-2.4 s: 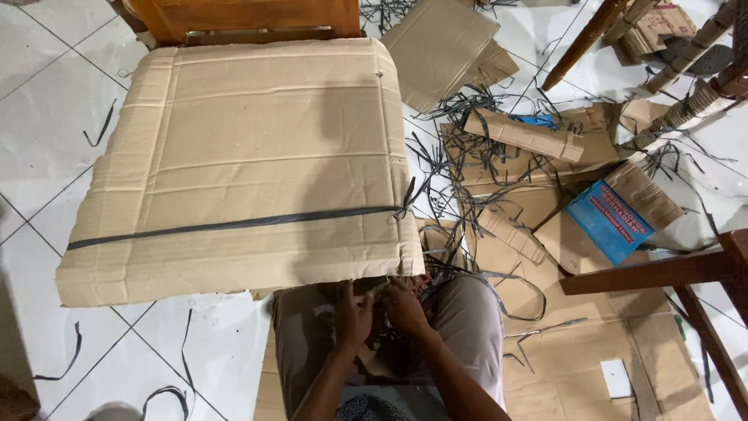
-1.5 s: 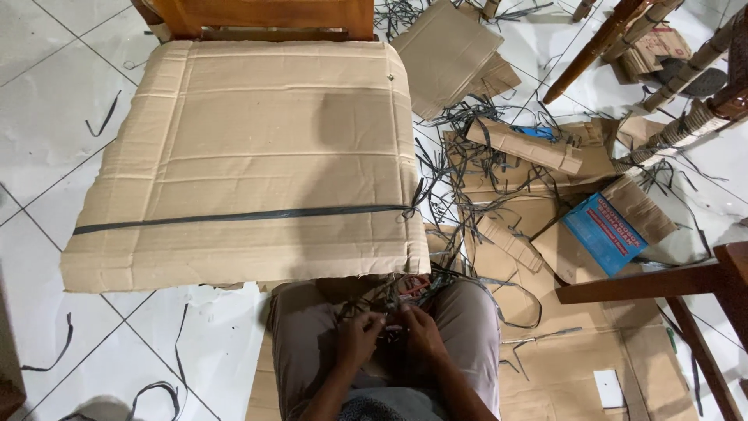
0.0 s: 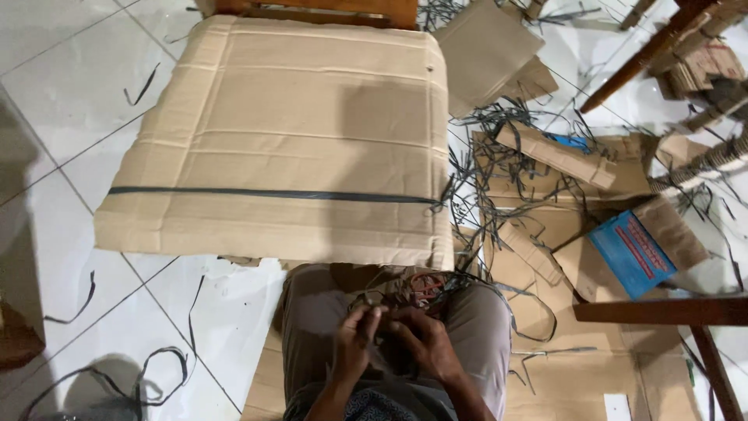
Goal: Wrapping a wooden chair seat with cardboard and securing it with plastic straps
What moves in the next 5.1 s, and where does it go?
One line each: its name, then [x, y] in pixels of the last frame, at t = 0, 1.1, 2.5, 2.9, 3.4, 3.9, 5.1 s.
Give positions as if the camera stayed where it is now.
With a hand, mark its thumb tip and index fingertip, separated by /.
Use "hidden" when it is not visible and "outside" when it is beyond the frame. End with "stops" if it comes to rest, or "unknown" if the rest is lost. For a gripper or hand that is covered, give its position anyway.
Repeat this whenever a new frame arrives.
black plastic strap: [383, 318] [252, 271] [96, 70] [129, 85] [185, 128] [243, 196] [466, 314]
left hand: [378, 313]/[387, 311] [164, 228]/[167, 220] [107, 68]/[109, 80] [220, 79]/[221, 80] [266, 200]/[265, 196] [390, 294]/[394, 286] [438, 283]/[435, 290]
right hand: [396, 327]/[389, 317] [310, 246]/[292, 238] [354, 312]/[347, 304] [393, 301]/[383, 294] [386, 312]/[376, 307] [447, 320]/[448, 317] [515, 321]/[509, 320]

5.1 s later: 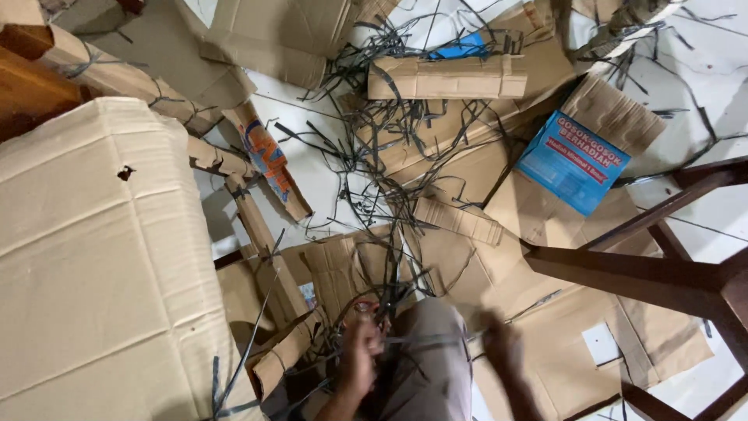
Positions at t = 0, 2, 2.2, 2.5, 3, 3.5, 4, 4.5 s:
black plastic strap: [418, 340] outside outside outside outside outside outside outside
right hand: [479, 316]/[473, 315] outside outside [260, 407]/[246, 397] outside/[318, 399] outside/[131, 415] outside outside/[96, 415]

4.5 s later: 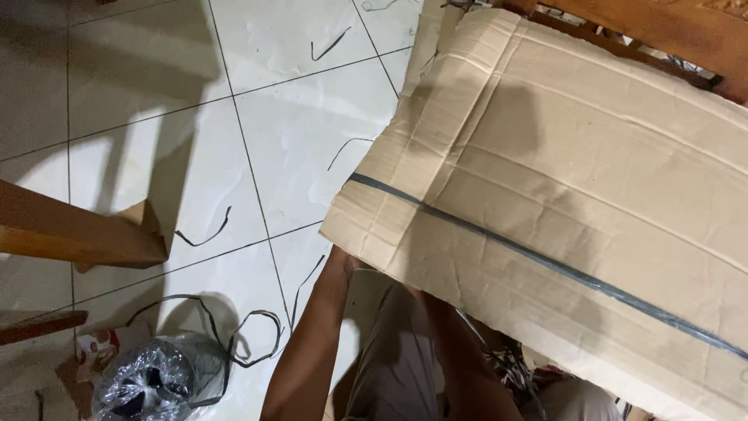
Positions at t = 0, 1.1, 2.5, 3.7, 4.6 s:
black plastic strap: [368, 270] [430, 348] [442, 322] [376, 292] [341, 138]
left hand: [336, 207]/[342, 201] [471, 384]/[475, 380] [497, 327]/[486, 334] [415, 286]/[422, 282] [302, 111]/[313, 95]
right hand: [417, 281]/[422, 272] outside/[489, 384] [569, 373]/[559, 370] [742, 398]/[739, 378] [728, 289]/outside

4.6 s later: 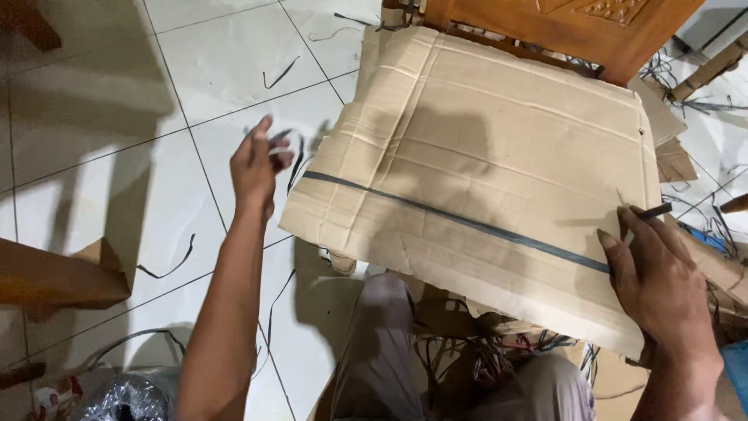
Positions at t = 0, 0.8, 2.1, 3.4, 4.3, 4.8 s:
black plastic strap: [294, 152] [382, 95] [489, 145] [494, 136] [486, 151] [488, 150]
left hand: [260, 134]/[269, 121] [478, 101]/[488, 101] [668, 179]/[674, 167] [654, 183]/[662, 182] [654, 194]/[645, 196] [652, 193]/[648, 193]
right hand: [609, 237]/[631, 216] [604, 239]/[634, 219] [727, 224]/[729, 211] [671, 189]/[679, 189] [731, 201]/[744, 219] [680, 186]/[683, 188]

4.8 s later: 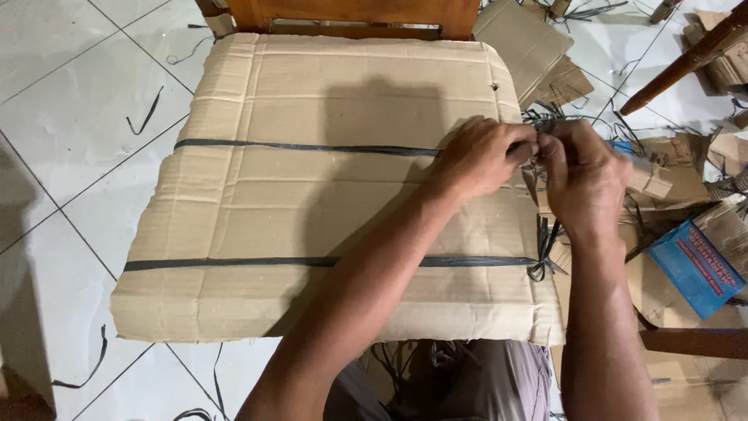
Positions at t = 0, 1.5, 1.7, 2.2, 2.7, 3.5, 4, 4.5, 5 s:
left hand: [529, 148]/[527, 148] [528, 123]/[524, 132] [523, 120]/[528, 132] [512, 125]/[516, 138] [512, 119]/[516, 128] [516, 119]/[521, 126] [523, 125]/[529, 138] stops
right hand: [550, 137]/[552, 139] [552, 144]/[547, 151] [539, 155]/[536, 174] [539, 181]/[532, 196] [572, 166]/[567, 168] [581, 123]/[584, 143] [555, 131]/[563, 150] [543, 124]/[529, 132] [535, 134]/[529, 140]

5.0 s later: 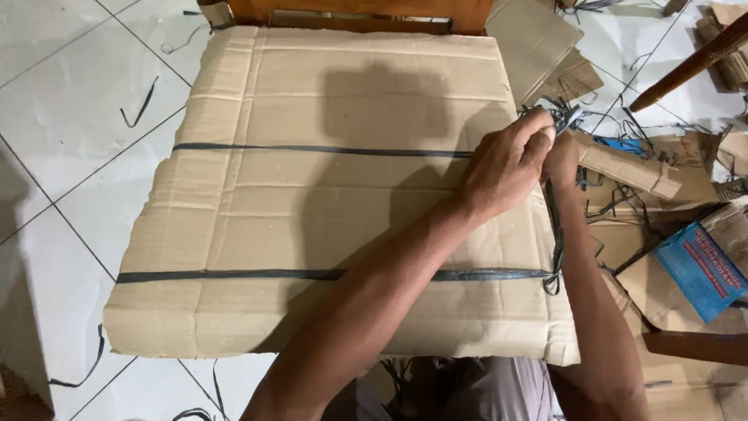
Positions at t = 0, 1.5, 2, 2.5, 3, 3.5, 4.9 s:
left hand: [548, 137]/[555, 147] [543, 102]/[546, 113] [538, 104]/[545, 114] [541, 103]/[545, 114] [538, 103]/[545, 114] [513, 181]/[509, 143] [528, 138]/[524, 137]
right hand: [548, 138]/[541, 145] [599, 68]/[600, 81] [559, 124]/[554, 133] [555, 136]/[542, 144] [562, 134]/[548, 133] [566, 136]/[550, 138] [567, 156]/[551, 154]

